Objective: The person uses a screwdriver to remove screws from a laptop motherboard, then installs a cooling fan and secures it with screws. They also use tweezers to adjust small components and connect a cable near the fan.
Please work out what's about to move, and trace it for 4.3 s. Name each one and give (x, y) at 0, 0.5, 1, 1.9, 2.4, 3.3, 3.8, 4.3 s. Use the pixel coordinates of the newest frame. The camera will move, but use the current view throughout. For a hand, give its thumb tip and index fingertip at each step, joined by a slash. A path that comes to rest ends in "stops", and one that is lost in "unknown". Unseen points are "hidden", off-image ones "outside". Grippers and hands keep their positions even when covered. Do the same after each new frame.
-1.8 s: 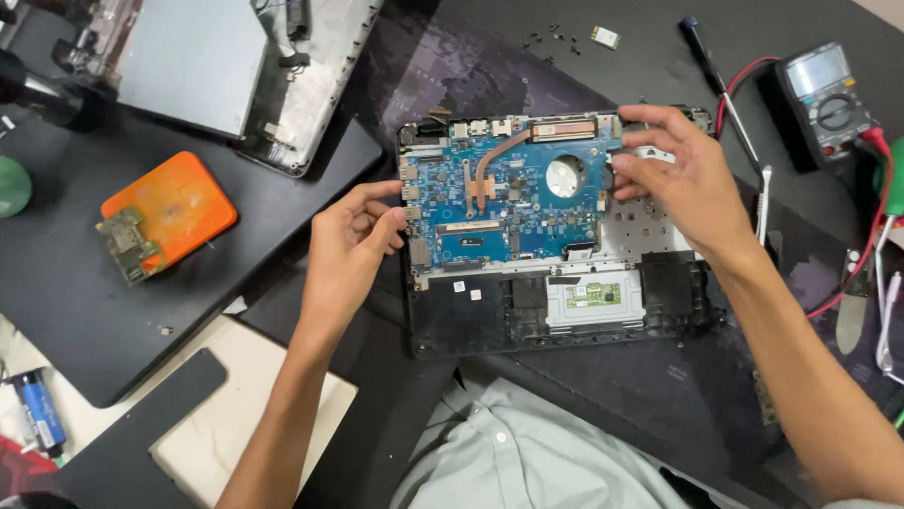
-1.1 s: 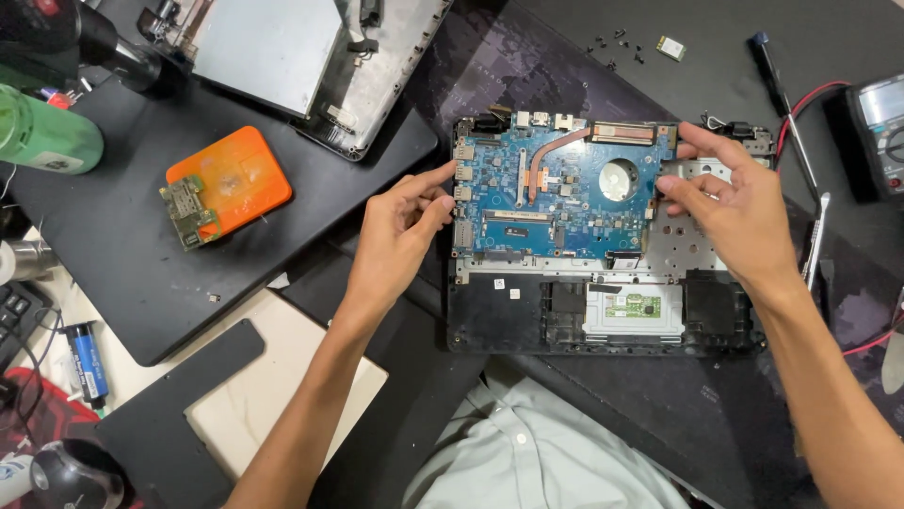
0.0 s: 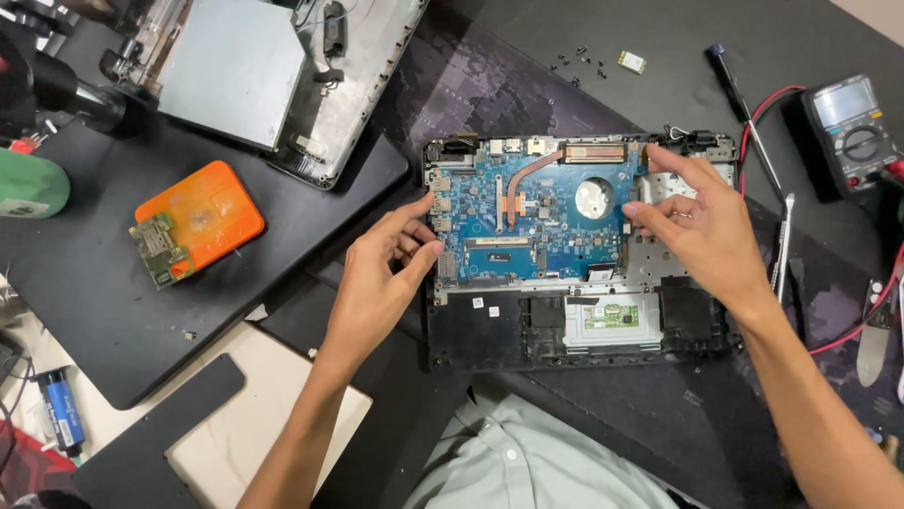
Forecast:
blue laptop motherboard: (531, 211) (530, 215) (530, 208) (531, 204) (530, 185) stops
black screwdriver with blue cap: (743, 112) (743, 112) (743, 112) (743, 112) (743, 112) outside (830, 8) (832, 24)
left hand: (439, 246)/(434, 195) (439, 245)/(429, 197) (441, 248)/(429, 190) (441, 245)/(428, 187) (442, 242)/(427, 183) (529, 101)/(528, 73) (548, 63)/(579, 41) (552, 65)/(570, 50)
right hand: (631, 211)/(644, 150) (625, 212)/(642, 147) (627, 205)/(643, 151) (624, 206)/(638, 154) (631, 214)/(633, 177) outside outside (869, 12)/outside

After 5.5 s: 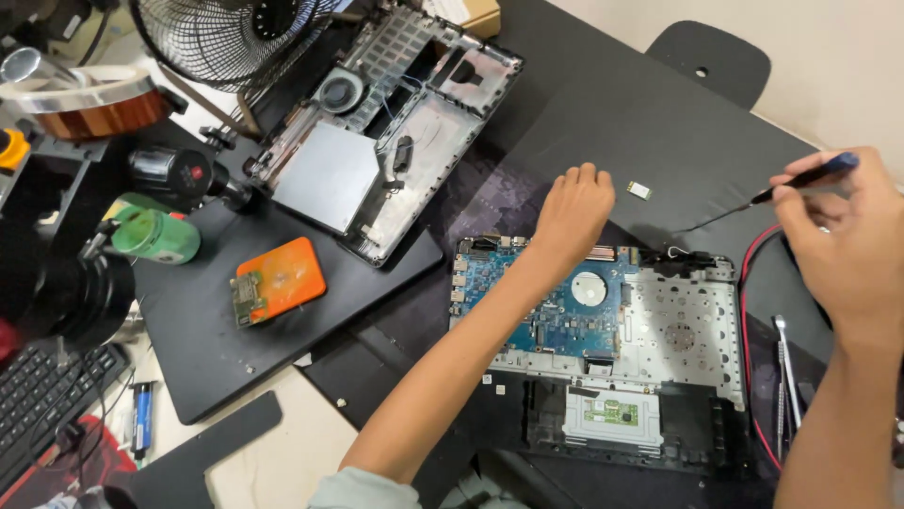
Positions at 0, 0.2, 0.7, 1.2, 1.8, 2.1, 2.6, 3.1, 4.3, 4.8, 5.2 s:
black screwdriver with blue cap: (764, 197) (766, 190) (625, 199) (565, 174) (573, 189) (574, 193) (514, 192) (438, 198) (420, 202) (424, 192) (427, 189)
tiny black screw: hidden hidden (493, 221) (492, 216) (490, 238) (490, 241) (500, 226) (462, 236) stops
left hand: (587, 203)/(597, 191) (573, 199)/(571, 189) (484, 221)/(473, 210) (478, 231)/(463, 219) (474, 232)/(460, 224) (479, 234)/(464, 230) (442, 223)/(442, 200) (425, 259)/(456, 252) (423, 248)/(449, 232) stops
right hand: (782, 185)/(803, 170) (786, 178)/(810, 168) (670, 189)/(694, 160) (620, 167)/(645, 137) (619, 191)/(644, 172) (618, 197)/(646, 174) (561, 189)/(627, 149) (477, 201)/(490, 160) (467, 178)/(485, 151) (466, 179)/(482, 156) (456, 190)/(483, 164)

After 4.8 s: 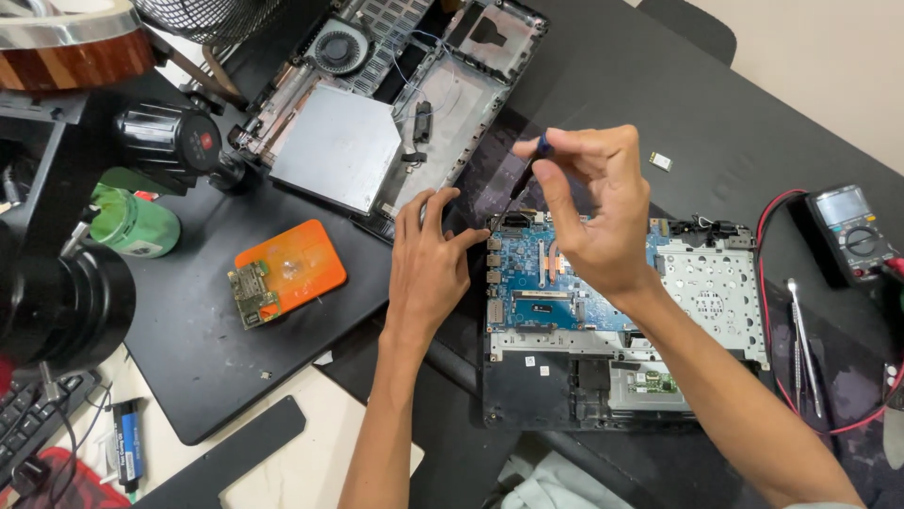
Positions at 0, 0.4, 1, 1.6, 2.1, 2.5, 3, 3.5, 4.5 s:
black screwdriver with blue cap: (520, 184) (534, 180) (539, 193) (849, 187) (774, 244) (748, 209) (733, 204) stops
left hand: (453, 243)/(483, 231) (453, 241)/(483, 233) (459, 244)/(489, 233) (450, 254)/(496, 229) (470, 267)/(510, 241) (465, 275)/(495, 245) (405, 306)/(419, 276) (402, 315)/(415, 289) (407, 297)/(388, 243)
right hand: (535, 168)/(559, 140) (525, 180)/(568, 150) (523, 194)/(553, 155) (859, 148)/outside (749, 220)/(760, 194) (734, 192)/(734, 164) (727, 173)/(746, 144) (410, 149)/(405, 123) (319, 75)/(334, 27)

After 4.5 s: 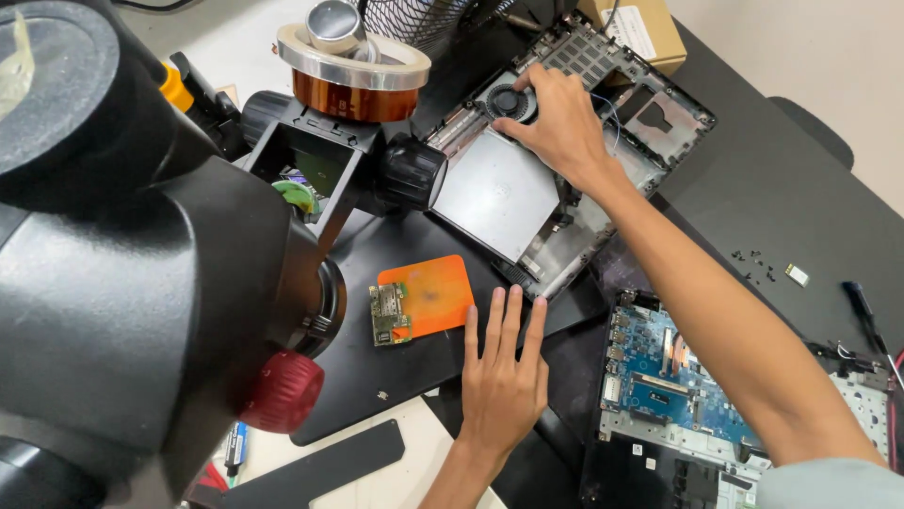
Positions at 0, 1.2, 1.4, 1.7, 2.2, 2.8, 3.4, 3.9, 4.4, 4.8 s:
black screwdriver with blue cap: (877, 339) (877, 339) (877, 339) (877, 339) (877, 339) (877, 339) (877, 339) (877, 339) (903, 353) outside
laptop cooling fan: (510, 102) (821, 361) (828, 375) (803, 376) (812, 376) (793, 377) (802, 387) (792, 389) (800, 389) (802, 397)
left hand: (536, 355)/(537, 300) (563, 362)/(574, 326) (622, 363)/(642, 333) (776, 425)/(811, 350) (764, 404)/(800, 333) (753, 412)/(776, 334) (750, 409)/(783, 339) (739, 407)/(765, 354) (749, 419)/(761, 355) (754, 432)/(754, 363)
right hand: (496, 127)/(523, 89) (848, 352)/(828, 328) (856, 372)/(851, 354) (832, 378)/(831, 342) (865, 391)/(843, 347) outside outside outside (899, 359)/outside outside

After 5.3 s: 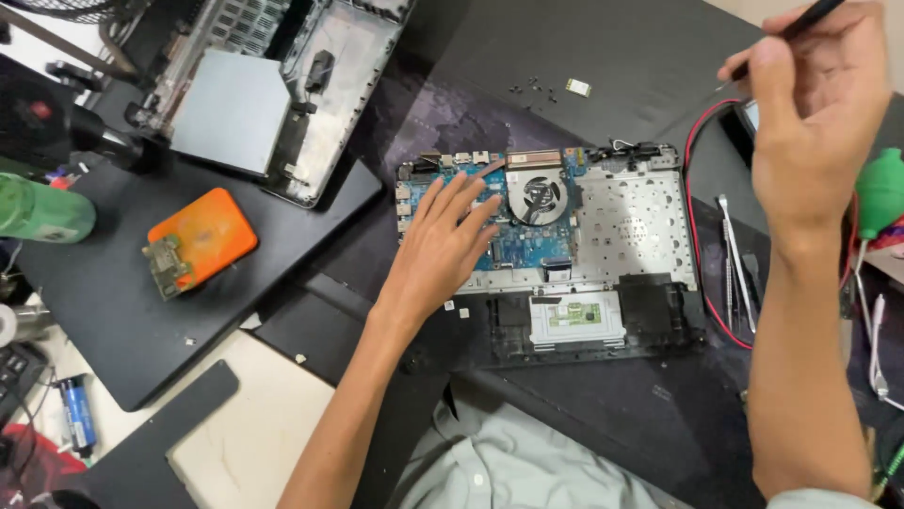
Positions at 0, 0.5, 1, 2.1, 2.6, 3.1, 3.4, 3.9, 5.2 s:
black screwdriver with blue cap: (743, 71) (647, 95) (656, 86) (655, 95) (650, 95) (638, 97) stops
left hand: (490, 239)/(489, 207) (450, 235)/(453, 215) (436, 233)/(436, 218) (424, 231)/(424, 216) (422, 230)/(422, 217) (419, 223)/(422, 213) (454, 155)/(455, 141) (486, 143)/(489, 135) (498, 117)/(510, 108)
right hand: (758, 43)/(770, 46) (668, 68)/(676, 66) (673, 64)/(684, 67) (671, 71)/(675, 71) (669, 71)/(669, 72) (656, 73)/(662, 71) (647, 70)/(656, 64) stops

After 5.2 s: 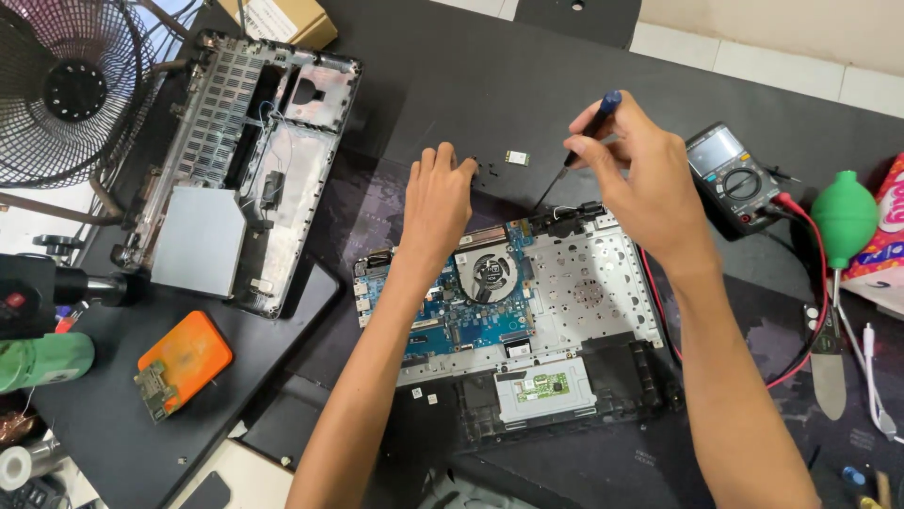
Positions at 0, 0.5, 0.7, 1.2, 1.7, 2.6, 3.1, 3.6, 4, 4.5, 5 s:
black screwdriver with blue cap: (571, 158) (572, 159) (573, 162) (574, 155) (524, 167) (473, 211) (469, 212) (467, 212) (467, 213) (479, 221) (528, 201)
tiny black screw: hidden hidden hidden (421, 235) (368, 246) (376, 246) (376, 246) (382, 243) (381, 245) (389, 248) (450, 248)
left hand: (459, 180)/(470, 170) (455, 174)/(467, 165) (453, 175)/(464, 165) (421, 240)/(412, 234) (363, 245)/(371, 246) (355, 244)/(372, 250) (362, 246)/(376, 254) (371, 249)/(384, 252) (367, 249)/(379, 253) (379, 252)/(388, 255) (402, 255)/(406, 229)
right hand: (575, 137)/(584, 130) (578, 139)/(584, 132) (580, 140)/(586, 133) (579, 136)/(588, 127) (543, 153)/(546, 138) (514, 203)/(529, 186) (510, 203)/(524, 187) (508, 204)/(520, 190) (507, 206)/(518, 184) (516, 210)/(537, 203) (565, 181)/(602, 117)

